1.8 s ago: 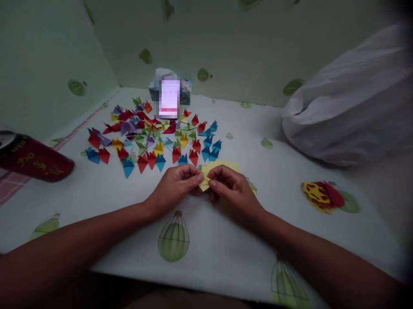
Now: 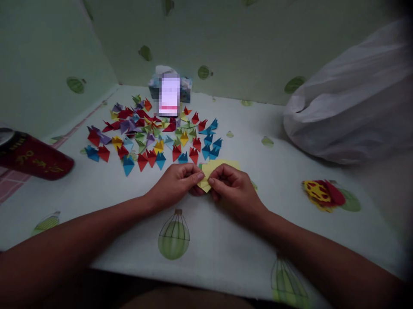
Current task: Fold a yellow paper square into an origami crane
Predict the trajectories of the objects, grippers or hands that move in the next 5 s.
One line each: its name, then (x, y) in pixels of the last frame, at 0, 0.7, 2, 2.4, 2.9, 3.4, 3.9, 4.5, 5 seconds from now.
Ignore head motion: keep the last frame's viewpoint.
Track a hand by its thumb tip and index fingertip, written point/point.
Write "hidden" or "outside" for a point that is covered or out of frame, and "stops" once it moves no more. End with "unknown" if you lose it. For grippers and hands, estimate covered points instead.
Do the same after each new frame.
left hand: (211, 176)/(204, 182) (209, 177)/(206, 179) (208, 186)/(208, 186) (207, 182)/(206, 186) (209, 177)/(206, 183) (210, 176)/(206, 178) (212, 184)/(207, 176) (209, 182)/(205, 178) (209, 177)/(205, 176)

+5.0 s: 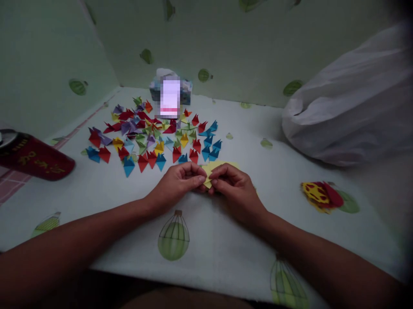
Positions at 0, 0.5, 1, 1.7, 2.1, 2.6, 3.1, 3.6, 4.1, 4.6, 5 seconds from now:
left hand: (209, 178)/(205, 177) (209, 179)/(203, 173) (208, 172)/(201, 184) (206, 174)/(202, 176) (212, 180)/(202, 182) (210, 179)/(203, 175) (209, 179)/(205, 175) (207, 178)/(207, 174) (213, 181)/(207, 179) (212, 182)/(206, 182) (208, 179)/(205, 182)

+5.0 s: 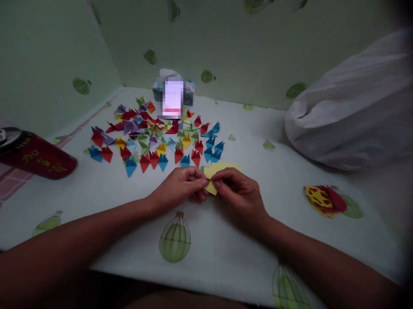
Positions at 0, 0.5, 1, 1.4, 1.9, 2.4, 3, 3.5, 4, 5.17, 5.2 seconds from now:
left hand: (211, 181)/(207, 184) (213, 180)/(209, 182) (208, 178)/(208, 181) (207, 177)/(207, 180) (206, 174)/(206, 177) (208, 174)/(206, 176) (209, 179)/(208, 177) (212, 180)/(209, 180) (209, 180)/(208, 181) (210, 181)/(212, 172) (210, 182)/(212, 173)
right hand: (215, 182)/(213, 184) (219, 184)/(210, 188) (221, 179)/(218, 178) (216, 182)/(215, 186) (222, 176)/(218, 182) (217, 181)/(217, 184) (216, 179)/(216, 187) (219, 181)/(216, 189) (217, 179)/(216, 188) (216, 172)/(223, 184) (217, 171)/(223, 183)

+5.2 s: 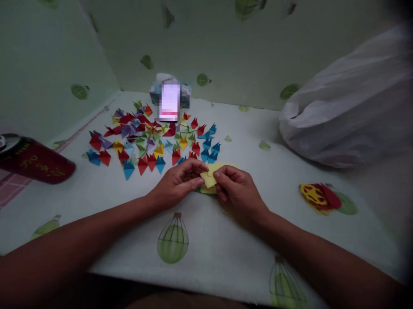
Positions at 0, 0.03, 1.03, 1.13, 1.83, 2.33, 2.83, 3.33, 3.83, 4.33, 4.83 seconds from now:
folded yellow origami paper: (209, 179) (209, 178) (207, 180) (207, 181) (206, 184) (206, 186) (204, 189) (203, 189) (207, 186) (204, 187) (203, 187)
left hand: (205, 181)/(208, 173) (205, 182)/(208, 174) (205, 180)/(204, 181) (205, 181)/(204, 182) (206, 181)/(204, 184) (206, 183)/(205, 186) (207, 180)/(203, 188) (207, 179)/(201, 188) (209, 185)/(207, 183) (205, 180)/(204, 184) (204, 180)/(203, 183)
right hand: (212, 172)/(218, 184) (212, 172)/(219, 183) (210, 177)/(212, 187) (209, 178)/(212, 187) (208, 180)/(211, 189) (210, 183)/(213, 192) (207, 184)/(216, 196) (205, 184)/(216, 196) (208, 178)/(215, 192) (205, 181)/(212, 192) (208, 185)/(208, 186)

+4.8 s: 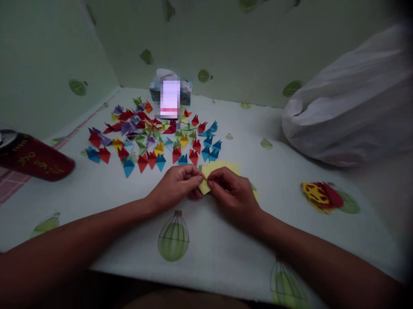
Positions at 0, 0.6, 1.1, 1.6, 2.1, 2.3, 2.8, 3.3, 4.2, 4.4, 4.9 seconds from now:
folded yellow origami paper: (205, 185) (205, 187) (206, 188) (205, 188) (206, 185) (206, 183) (206, 183) (208, 180) stops
left hand: (205, 178)/(204, 181) (210, 178)/(205, 185) (211, 185)/(207, 186) (208, 181)/(204, 184) (210, 180)/(206, 183) (208, 178)/(205, 182) (208, 179)/(204, 184) (206, 175)/(207, 174) (207, 181)/(207, 183) stops
right hand: (209, 183)/(209, 184) (213, 185)/(205, 187) (211, 182)/(210, 188) (214, 186)/(203, 186) (214, 183)/(205, 183) (210, 180)/(207, 182) (210, 180)/(212, 189) (210, 176)/(216, 189) (212, 175)/(216, 186) (211, 176)/(215, 188) (208, 178)/(215, 190)

